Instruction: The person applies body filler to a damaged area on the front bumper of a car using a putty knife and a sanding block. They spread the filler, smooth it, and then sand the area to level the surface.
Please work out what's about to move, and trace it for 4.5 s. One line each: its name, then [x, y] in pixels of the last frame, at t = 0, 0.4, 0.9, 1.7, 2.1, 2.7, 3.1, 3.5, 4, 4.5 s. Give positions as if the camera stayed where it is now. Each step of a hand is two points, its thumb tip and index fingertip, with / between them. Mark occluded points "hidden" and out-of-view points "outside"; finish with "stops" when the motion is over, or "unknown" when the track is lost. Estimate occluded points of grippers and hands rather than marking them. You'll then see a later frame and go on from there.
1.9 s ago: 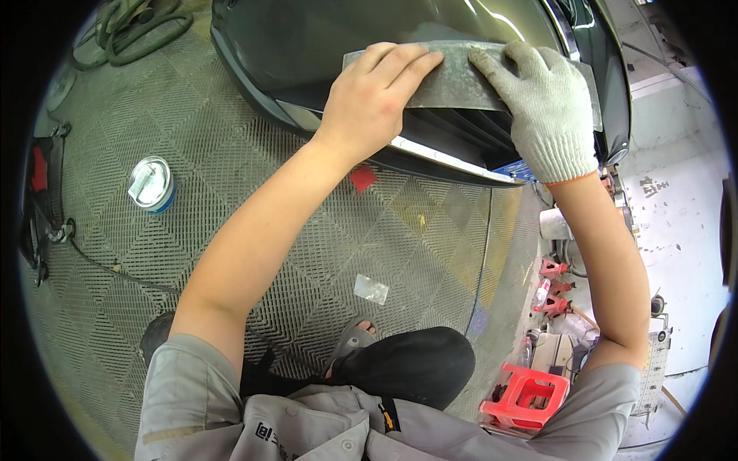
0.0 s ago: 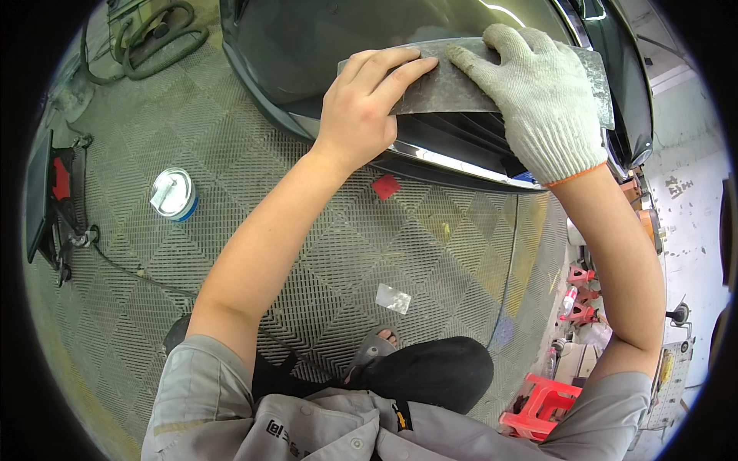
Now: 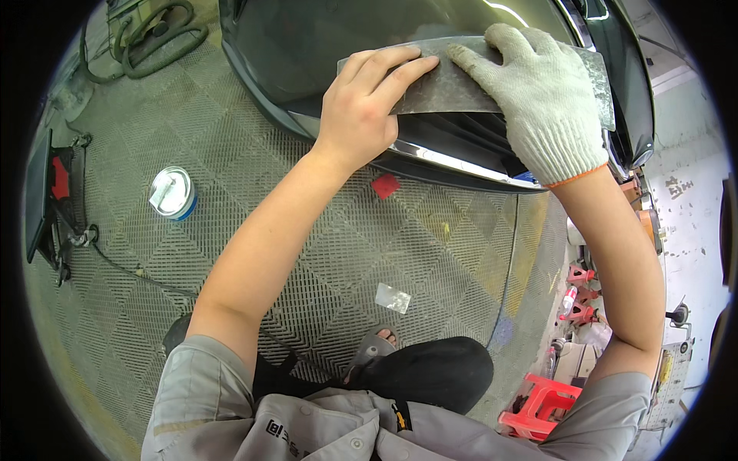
long flexible metal spreader: [473, 77] [476, 112] [480, 111] [492, 119] [482, 76] [489, 118] [488, 73] [479, 87] [488, 144] [403, 209]
left hand: [381, 97]/[432, 61] [418, 121]/[448, 98] [430, 115]/[458, 97] [436, 120]/[472, 100] [388, 91]/[449, 56] [427, 125]/[467, 104] [399, 87]/[448, 57] [386, 109]/[436, 70] [429, 150]/[466, 129] [309, 226]/[338, 201]
right hand: [513, 77]/[465, 44] [507, 121]/[473, 87] [508, 120]/[477, 89] [529, 125]/[493, 90] [537, 85]/[487, 42] [524, 127]/[492, 92] [543, 80]/[493, 39] [525, 89]/[481, 54] [520, 152]/[494, 116] [457, 264]/[456, 251]

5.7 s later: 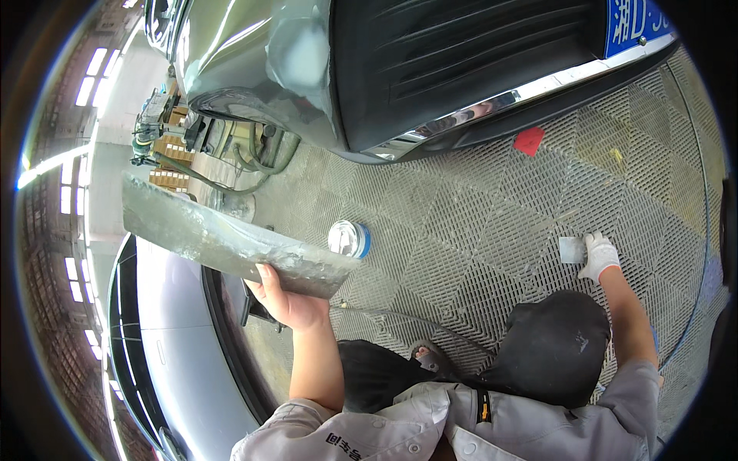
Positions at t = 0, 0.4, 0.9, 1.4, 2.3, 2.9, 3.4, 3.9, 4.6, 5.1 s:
long flexible metal spreader: [231, 244] [219, 249] [201, 231] [226, 210] [224, 230] [227, 230] [227, 226] [224, 226] [224, 242] [226, 244]
small metal putty scraper: [573, 250] [575, 250] [575, 248] [574, 216] [214, 127] [240, 140] [212, 113] [217, 145] [353, 142] [344, 114]
left hand: [260, 266]/[248, 244] [247, 275]/[234, 248] [247, 260]/[231, 232] [265, 252]/[257, 232] [240, 253]/[235, 236] [243, 251]/[238, 235] [243, 248]/[240, 236] [243, 250]/[238, 233] [226, 262]/[228, 237] [226, 262]/[229, 237]
right hand: [583, 277]/[590, 240] [584, 270]/[593, 232] [587, 263]/[595, 231] [570, 251]/[572, 205] [345, 70]/[319, 13] [347, 93]/[320, 53] [345, 47]/outside [334, 84]/[315, 31] [371, 164]/[394, 113] [341, 141]/[373, 101]

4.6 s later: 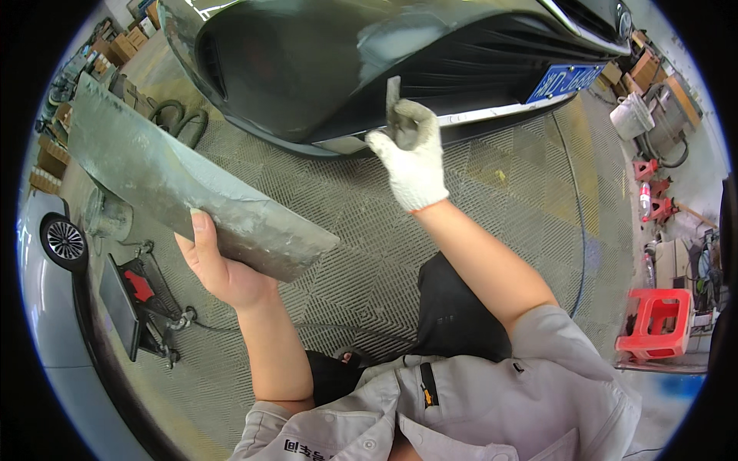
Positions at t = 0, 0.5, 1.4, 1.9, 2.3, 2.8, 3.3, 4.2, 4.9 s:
long flexible metal spreader: [190, 190] [185, 198] [183, 199] [139, 215] [128, 220] [121, 222] [132, 214] stops
small metal putty scraper: [394, 109] [382, 89] [379, 107] [365, 86] [364, 99] [405, 65] [466, 82] [469, 57] [407, 163]
left hand: [191, 219]/[192, 188] [184, 223]/[186, 192] [189, 223]/[187, 192] [141, 230]/[142, 205] [128, 237]/[129, 210] [125, 241]/[123, 215] [141, 234]/[135, 208] stops
right hand: [366, 140]/[399, 105] [346, 114]/[382, 92] [353, 139]/[390, 108] [341, 115]/[379, 89] [347, 129]/[374, 104] [375, 95]/[412, 71] [443, 103]/[471, 67] [447, 82]/[466, 45] [407, 207]/[405, 152]

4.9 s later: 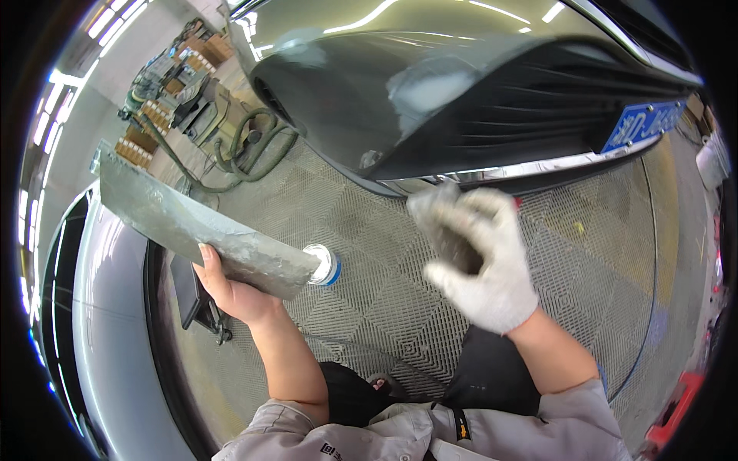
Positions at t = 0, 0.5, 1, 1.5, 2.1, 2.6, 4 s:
long flexible metal spreader: [198, 230] [223, 210] [208, 234] [86, 306] [78, 196] [70, 72] hidden
small metal putty scraper: [444, 225] [441, 304] [467, 332] [460, 387] [259, 238] [40, 237] hidden
left hand: [199, 251]/[199, 225] [213, 223]/[218, 205] [210, 254]/[220, 244] [79, 333]/[88, 332] [65, 225]/[78, 219] unknown
right hand: [438, 269]/[441, 214] [448, 330]/[431, 301] [470, 357]/[466, 332] [453, 396]/[451, 353] [272, 223]/[254, 258] unknown

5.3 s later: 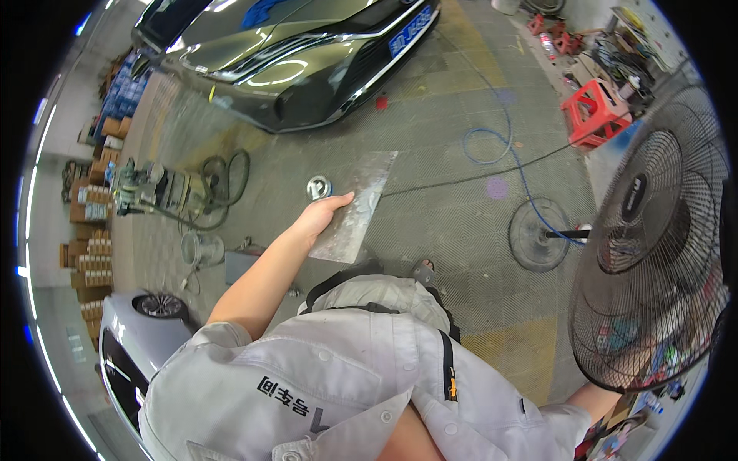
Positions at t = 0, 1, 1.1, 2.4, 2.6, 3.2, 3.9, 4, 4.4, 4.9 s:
long flexible metal spreader: [357, 207] [268, 222] [269, 224] [300, 160] [299, 165] [293, 203] [300, 198] [295, 199] [276, 196] [272, 194]
small metal putty scraper: hidden [291, 225] [293, 226] [316, 172] [311, 178] [294, 222] [301, 229] [296, 228] [273, 231] [289, 224]
left hand: [350, 194]/[356, 206] [258, 216]/[270, 223] [258, 216]/[270, 223] [258, 240]/[256, 246] [257, 231]/[251, 228] [254, 242]/[254, 229] [258, 199]/[256, 200] [259, 199]/[258, 199] [269, 192]/[278, 195] [270, 184]/[273, 194]
right hand: [649, 332]/[644, 325] [281, 205]/[281, 219] [284, 206]/[284, 218] [308, 152]/[312, 161] [305, 158]/[310, 165] [295, 205]/[302, 208] [304, 211]/[309, 210] [299, 211]/[303, 207] [278, 225]/[282, 221] [290, 229]/[299, 213]

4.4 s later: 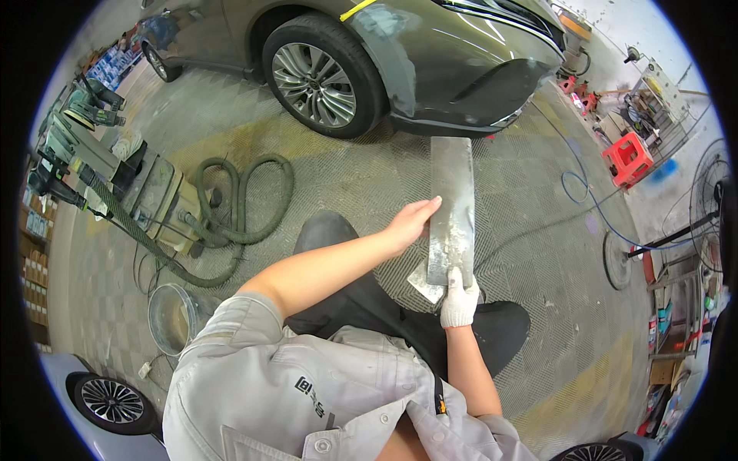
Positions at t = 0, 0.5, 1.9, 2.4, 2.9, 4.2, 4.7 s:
long flexible metal spreader: [451, 211] [408, 212] [384, 174] [422, 217] [396, 189] [407, 210] [390, 197]
small metal putty scraper: [426, 282] [459, 267] [415, 253] [463, 223] [419, 233] [445, 225] [424, 243]
left hand: [435, 201]/[443, 212] [410, 192]/[410, 213] [381, 178]/[384, 181] [413, 224]/[402, 226] [388, 186]/[394, 190] [402, 204]/[407, 209] [383, 189]/[389, 193]
right hand: [450, 268]/[449, 261] [467, 274]/[487, 245] [423, 245]/[421, 246] [471, 221]/[472, 216] [409, 249]/[418, 231] [447, 231]/[452, 219] [411, 253]/[420, 234]

